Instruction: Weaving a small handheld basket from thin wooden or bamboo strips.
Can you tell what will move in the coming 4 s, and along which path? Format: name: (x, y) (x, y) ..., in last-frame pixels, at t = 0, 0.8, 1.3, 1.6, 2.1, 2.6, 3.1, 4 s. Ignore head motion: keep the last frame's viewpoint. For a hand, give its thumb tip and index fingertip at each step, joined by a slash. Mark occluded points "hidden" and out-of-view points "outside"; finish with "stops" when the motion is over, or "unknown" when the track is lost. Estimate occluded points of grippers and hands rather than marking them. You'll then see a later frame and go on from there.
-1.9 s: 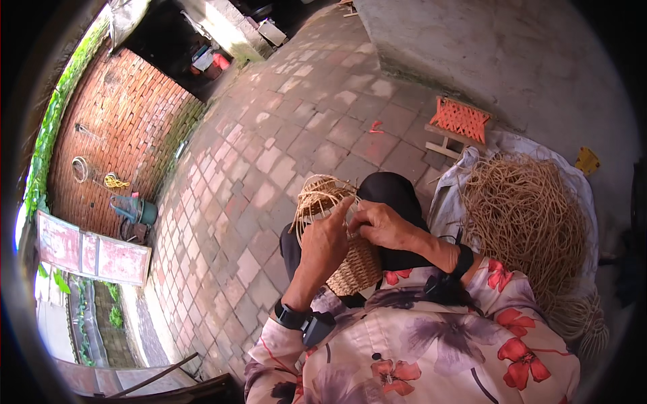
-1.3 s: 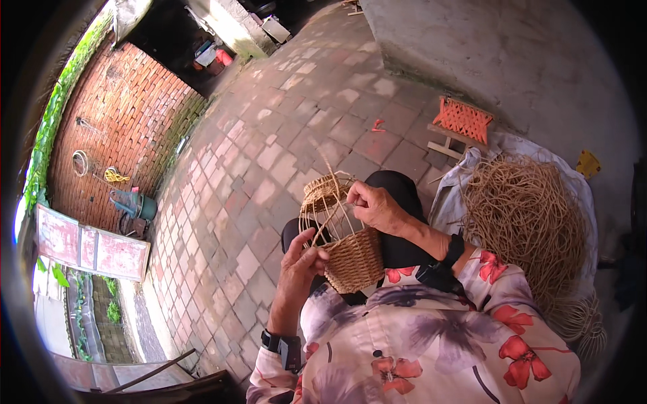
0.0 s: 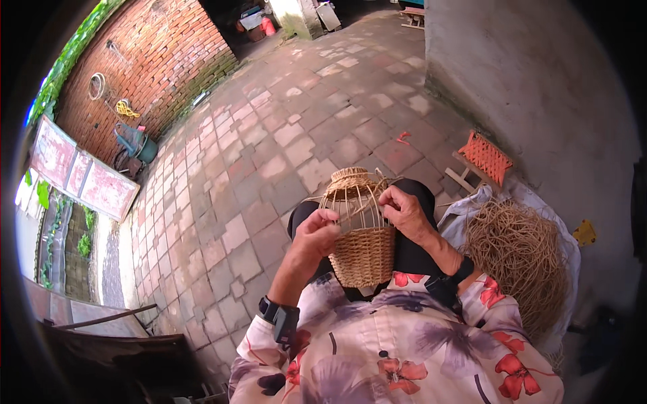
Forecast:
thin tan weaving strand: (354, 212) (307, 251) (300, 206) (294, 181) (335, 214) (355, 191) (350, 212) (327, 218)
left hand: (334, 230)/(334, 218) (264, 259)/(272, 260) (332, 216)/(330, 212) (332, 216)/(327, 204) (317, 242)/(326, 243) (334, 211)/(332, 207) (324, 229)/(320, 219) (303, 234)/(313, 241)
right hand: (383, 209)/(383, 204) (388, 207)/(387, 203) (391, 207)/(389, 203) (370, 203)/(368, 193) (381, 209)/(378, 198) (387, 210)/(386, 203) (390, 209)/(391, 203) (396, 202)/(394, 199)

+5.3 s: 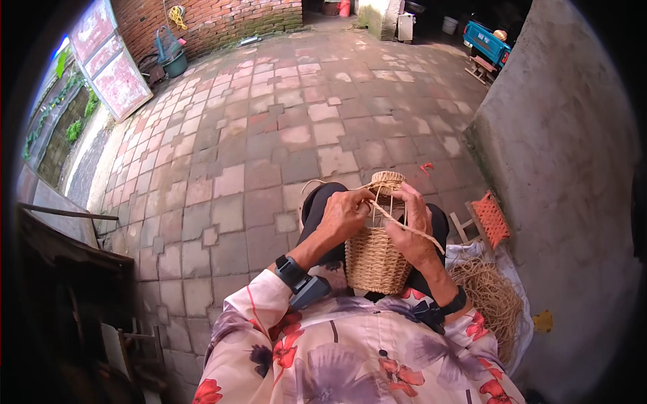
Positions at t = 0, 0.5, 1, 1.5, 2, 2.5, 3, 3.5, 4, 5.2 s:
thin tan weaving strand: (392, 219) (383, 205) (338, 202) (346, 197) (358, 200) (368, 200) (368, 200) (367, 201) (373, 200) hidden
left hand: (367, 204)/(371, 198) (349, 210)/(356, 202) (322, 189)/(325, 183) (354, 230)/(357, 225) (360, 226)/(346, 214) (368, 225)/(360, 193) (370, 227)/(348, 224) (365, 224)/(352, 231) (350, 227)/(340, 226) (381, 219)/(401, 192)
right hand: (390, 222)/(398, 192) (404, 220)/(410, 201) (387, 220)/(387, 211) (387, 210)/(389, 199) (400, 216)/(400, 209) (396, 217)/(398, 212) (398, 220)/(402, 217) (398, 219)/(402, 216) (410, 226)/(410, 219) (397, 238)/(388, 232)

